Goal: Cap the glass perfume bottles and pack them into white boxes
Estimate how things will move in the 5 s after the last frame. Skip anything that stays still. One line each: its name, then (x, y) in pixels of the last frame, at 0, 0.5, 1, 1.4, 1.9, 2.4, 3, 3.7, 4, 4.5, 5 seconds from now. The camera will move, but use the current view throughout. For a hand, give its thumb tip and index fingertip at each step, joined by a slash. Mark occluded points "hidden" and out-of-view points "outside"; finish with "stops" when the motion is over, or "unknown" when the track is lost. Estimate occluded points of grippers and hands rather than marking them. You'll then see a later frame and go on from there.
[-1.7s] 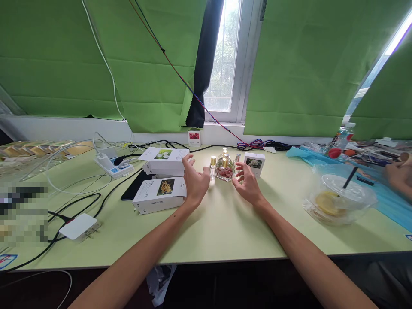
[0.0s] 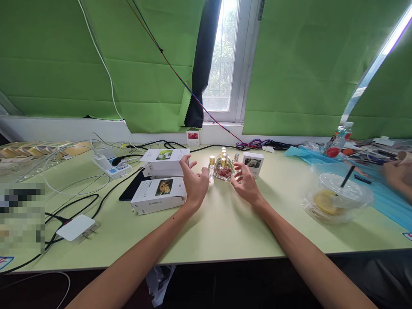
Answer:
white box with white flower picture: (166, 158) (205, 143) (244, 159) (240, 158) (240, 160) (234, 175) stops
left hand: (204, 168)/(192, 157) (227, 181)/(226, 166) (234, 195)/(238, 188) (232, 192)/(233, 190) (227, 184)/(227, 185) (213, 173)/(214, 169) (214, 178)/(217, 164) (214, 178)/(216, 166) (209, 177)/(212, 171) (205, 181)/(209, 174) (206, 179)/(206, 173)
right hand: (232, 178)/(233, 166) (240, 165)/(237, 163) (256, 159)/(247, 163) (242, 167)/(245, 162) (238, 171)/(244, 163) (234, 175)/(240, 165) (233, 176)/(238, 165) stops

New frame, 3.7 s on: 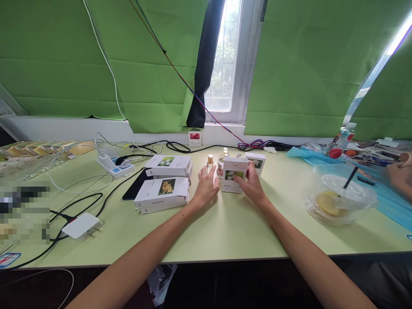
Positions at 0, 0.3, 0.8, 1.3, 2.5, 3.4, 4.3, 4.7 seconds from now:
left hand: (216, 178)/(217, 166) (211, 177)/(214, 171) (207, 180)/(211, 174) (208, 179)/(208, 173) (205, 180)/(205, 172) (213, 179)/(212, 168) (206, 184)/(210, 170) (206, 184)/(210, 171)

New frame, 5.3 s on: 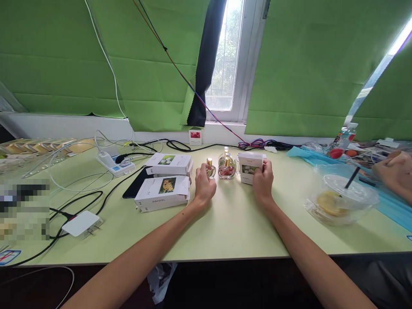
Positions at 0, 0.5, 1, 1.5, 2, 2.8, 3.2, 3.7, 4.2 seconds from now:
round glass perfume bottle with gold cap: (210, 169) (211, 171) (213, 174) (224, 180) (227, 179) stops
left hand: (208, 183)/(211, 171) (209, 182)/(210, 173) (210, 182)/(209, 175) (223, 182)/(219, 179) (220, 184)/(223, 179) (211, 185)/(213, 179) (212, 191)/(216, 180) (215, 190)/(215, 180) (217, 189)/(215, 177)
right hand: (257, 171)/(257, 163) (256, 170)/(261, 159) (259, 170)/(272, 156) (245, 168)/(244, 165) (225, 181)/(223, 172) (225, 186)/(224, 175) (224, 186)/(223, 175) (227, 187)/(225, 180) (229, 186)/(227, 179)

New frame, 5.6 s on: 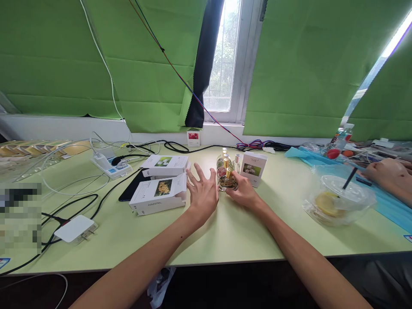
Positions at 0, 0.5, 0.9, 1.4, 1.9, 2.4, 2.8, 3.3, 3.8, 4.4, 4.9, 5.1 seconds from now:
white box with yellow flower picture: (159, 191) (162, 189) (165, 189) (173, 189) (191, 189) (193, 190) (194, 189) (193, 189) (195, 189) (204, 189) (207, 190) (210, 193)
left hand: (215, 184)/(211, 169) (216, 185)/(212, 170) (218, 190)/(218, 173) (219, 192)/(222, 174) (229, 200)/(240, 180) (234, 200)/(246, 192) (220, 196)/(227, 175) (213, 195)/(221, 178) (215, 194)/(223, 181) (229, 193)/(233, 191) (239, 190)/(237, 190) (239, 188)/(239, 191)

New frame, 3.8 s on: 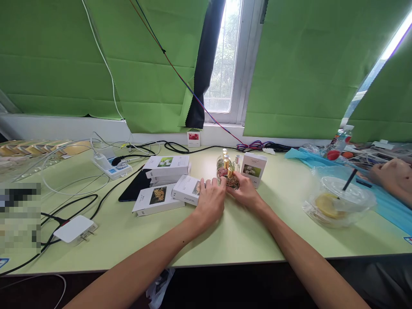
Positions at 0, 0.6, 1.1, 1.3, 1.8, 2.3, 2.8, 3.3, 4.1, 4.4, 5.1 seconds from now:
white box with yellow flower picture: (195, 190) (204, 190) (207, 191) (210, 194) (209, 196) stops
left hand: (215, 195)/(223, 181) (229, 194)/(233, 192) (239, 190)/(238, 191) (239, 189)/(239, 192) (236, 187)/(236, 192) (228, 186)/(231, 187) stops
right hand: (227, 187)/(227, 180) (230, 187)/(227, 181) (232, 189)/(228, 181) (232, 189)/(229, 182) (231, 187)/(228, 181) (228, 182)/(230, 163) (228, 182)/(230, 165) (229, 181)/(231, 168) stops

